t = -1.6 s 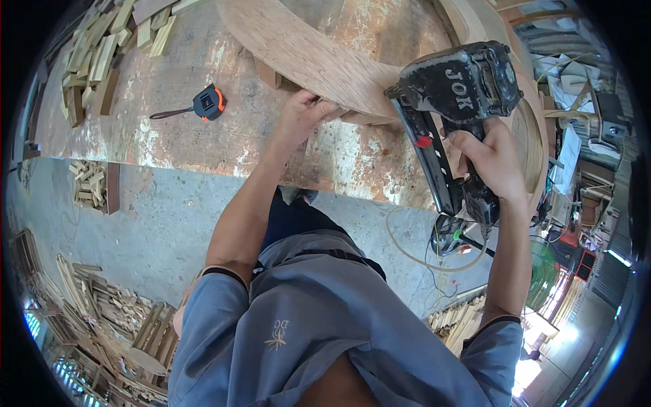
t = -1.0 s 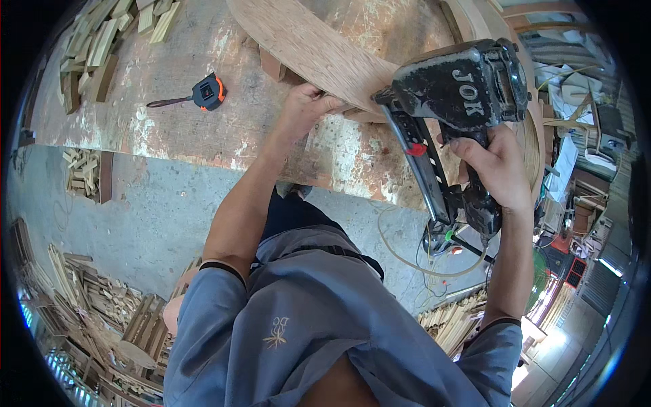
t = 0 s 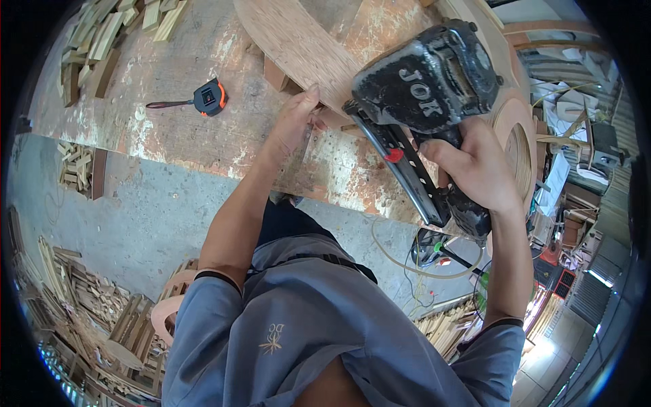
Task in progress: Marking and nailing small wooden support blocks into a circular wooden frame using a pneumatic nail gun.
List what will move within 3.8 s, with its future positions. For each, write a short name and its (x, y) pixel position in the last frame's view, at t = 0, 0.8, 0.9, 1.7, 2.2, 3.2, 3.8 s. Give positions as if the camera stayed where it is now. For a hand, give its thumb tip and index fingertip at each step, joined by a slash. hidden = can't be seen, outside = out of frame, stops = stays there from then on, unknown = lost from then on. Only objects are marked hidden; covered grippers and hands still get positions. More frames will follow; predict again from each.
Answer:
black pneumatic nail gun: (425, 102) (454, 105) (445, 107) (455, 123) (448, 113) (448, 108) (427, 85)
small wooden support block: hidden hidden hidden (241, 51) (302, 100) (307, 92) (308, 93)
left hand: (315, 85)/(333, 99) (262, 72)/(266, 76) (218, 34)/(222, 35) (231, 55)/(239, 42) (311, 113)/(295, 84) (317, 104)/(297, 76) (319, 106)/(300, 76)
right hand: (427, 146)/(437, 148) (450, 135)/(449, 139) (446, 141)/(446, 138) (447, 143)/(445, 143) (444, 137)/(436, 141) (442, 136)/(437, 131) (427, 121)/(419, 114)

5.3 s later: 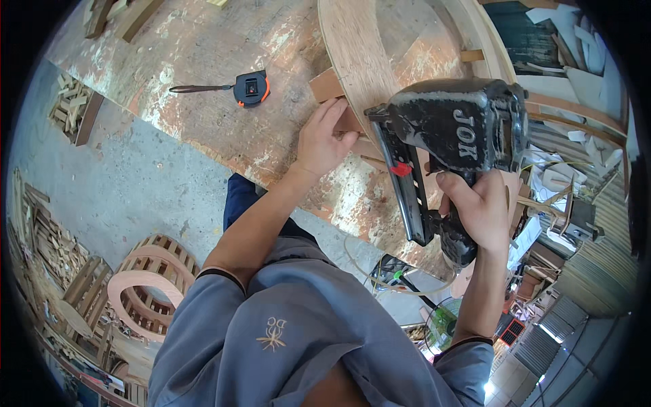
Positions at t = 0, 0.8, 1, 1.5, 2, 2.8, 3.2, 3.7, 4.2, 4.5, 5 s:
black pneumatic nail gun: (450, 142) (462, 191) (446, 233) (427, 247) (384, 214) (390, 223) (392, 221) (446, 205) (472, 107) (467, 95) (451, 79)
oval plywood ring frame: (366, 71) (361, 69) (340, 76) (380, 46) stops
small wooden support block: (367, 149) (343, 119) hidden hidden hidden hidden hidden hidden hidden hidden hidden
small wooden support block: (348, 119) (328, 87) hidden hidden hidden hidden hidden hidden hidden hidden hidden
small wooden support block: hidden hidden hidden hidden hidden (331, 67) (331, 55) (357, 55) (357, 62) stops
left hand: (352, 134)/(344, 101) (334, 27)/(335, 29) (325, 32)/(332, 35) (384, 134)/(383, 133) outside (337, 85)/(334, 59) (334, 71)/(332, 43) (354, 68)/(359, 45) (358, 79)/(372, 49) stops
right hand: (440, 176)/(439, 180) (444, 225)/(447, 212) (431, 258)/(438, 249) (415, 263)/(411, 271) (370, 232)/(378, 230) (376, 239)/(380, 231) (381, 237)/(381, 241) (426, 229)/(427, 225) (460, 129)/(460, 123) (456, 118)/(450, 106) (446, 102)/(438, 94)

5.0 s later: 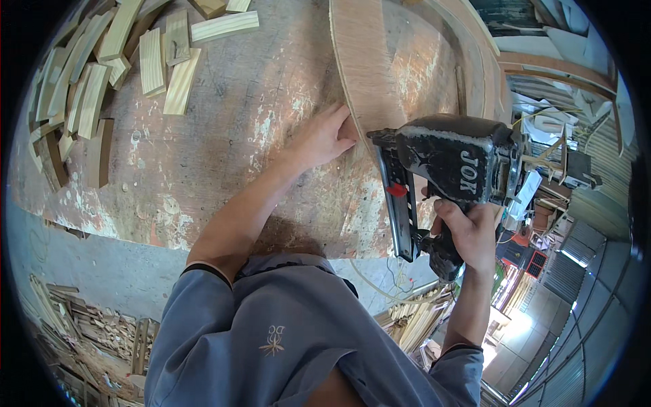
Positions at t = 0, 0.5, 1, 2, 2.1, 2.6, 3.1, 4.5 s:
black pneumatic nail gun: (448, 171) (447, 157) (450, 154) (370, 234) (370, 233) (400, 249) (457, 231) (467, 181)
small wooden support block: (348, 129) (345, 126) (345, 123) (334, 117) stops
small wooden support block: hidden hidden hidden outside outside (354, 151) (356, 151) (355, 145)
left hand: (352, 142)/(356, 104) (351, 138)/(346, 108) (349, 136)/(344, 102) outside outside (355, 160)/(354, 133) (362, 154)/(354, 129) (362, 154)/(349, 128)
right hand: (442, 203)/(436, 189) (442, 190)/(433, 179) (444, 184)/(440, 181) (369, 261)/(372, 256) (367, 261)/(370, 256) (388, 272)/(393, 258) (441, 254)/(440, 247) (456, 210)/(451, 207)

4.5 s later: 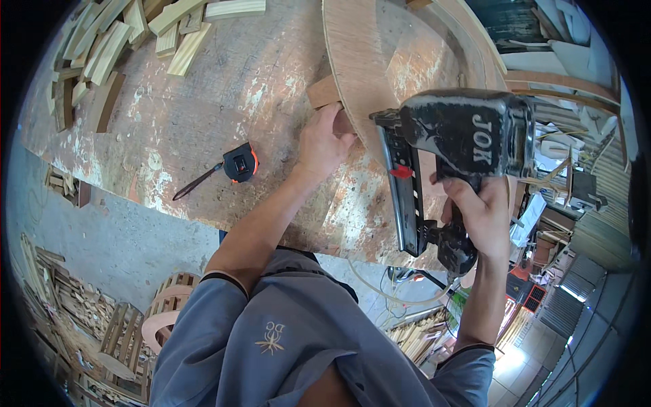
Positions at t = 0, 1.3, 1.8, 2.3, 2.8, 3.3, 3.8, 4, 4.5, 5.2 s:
black pneumatic nail gun: (458, 148) (396, 208) (370, 240) (360, 224) (393, 238) (429, 251) (473, 222) (469, 206) (464, 186) (456, 175)
small wooden support block: hidden hidden hidden outside (337, 155) (357, 145) stops
left hand: (351, 137)/(339, 109) (222, 38)/(215, 24) outside outside (337, 172)/(329, 140) (357, 157)/(348, 132) (362, 155)/(351, 126) stops
right hand: (446, 181)/(441, 181) (396, 244)/(397, 224) (359, 258)/(368, 241) (355, 247)/(363, 235) (385, 263)/(387, 251) (423, 273)/(427, 258) (461, 247)/(461, 229) (459, 235)/(456, 217) (456, 214)/(451, 199) (453, 210)/(446, 188)

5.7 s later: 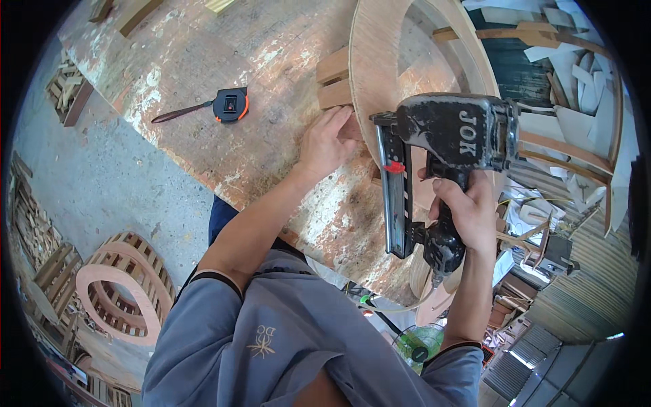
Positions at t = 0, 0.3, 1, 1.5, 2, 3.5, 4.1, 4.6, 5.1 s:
black pneumatic nail gun: (448, 149) (454, 150) (385, 225) (363, 251) (373, 233) (466, 213) (455, 183) (451, 173) (458, 184)
small wooden support block: hidden hidden hidden hidden outside (365, 153) (365, 154) (363, 153) (355, 148)
left hand: (351, 140)/(347, 109) (351, 141)/(347, 109) (297, 6)/outside outside outside (366, 161)/(362, 133) (365, 161)/(362, 134) (363, 163)/(355, 138) (352, 161)/(345, 134)
right hand: (440, 182)/(435, 166) (441, 185)/(438, 175) (381, 255)/(384, 239) (350, 269)/(356, 259) (359, 255)/(368, 234) (455, 239)/(454, 221) (451, 218)/(446, 190) (450, 209)/(443, 186) (448, 218)/(445, 218)

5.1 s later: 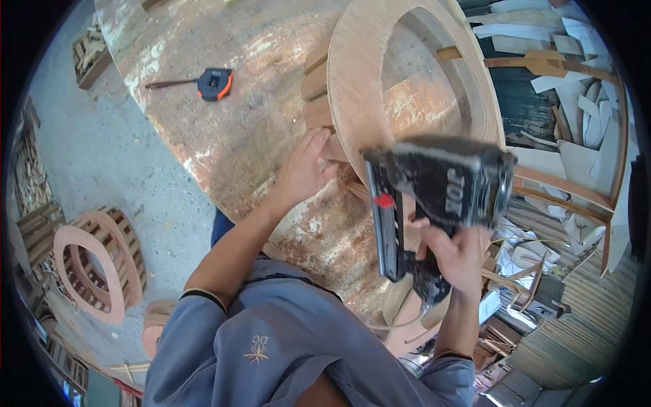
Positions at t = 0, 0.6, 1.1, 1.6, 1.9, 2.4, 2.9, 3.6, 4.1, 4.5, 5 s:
black pneumatic nail gun: (439, 193) (367, 256) (368, 253) (350, 276) (370, 251) (405, 283) (448, 267) (449, 228) (445, 229) (443, 224) (439, 211)
small wooden support block: hidden hidden hidden outside (287, 131) (354, 179) stops
left hand: (331, 164)/(327, 133) outside outside outside (297, 150)/(294, 117) (358, 188)/(353, 162) (363, 189)/(357, 165) (362, 191)/(354, 167) (361, 190)/(354, 166) (363, 190)/(355, 165) (359, 188)/(345, 159)
right hand: (424, 232)/(421, 232) (358, 266)/(370, 244) (364, 194)/(372, 177) (334, 287)/(340, 274) (358, 273)/(361, 258) (391, 304)/(396, 291) (431, 292)/(433, 276) (438, 259)/(435, 235) (436, 259)/(431, 244) (436, 254)/(431, 238) (432, 244)/(429, 235)

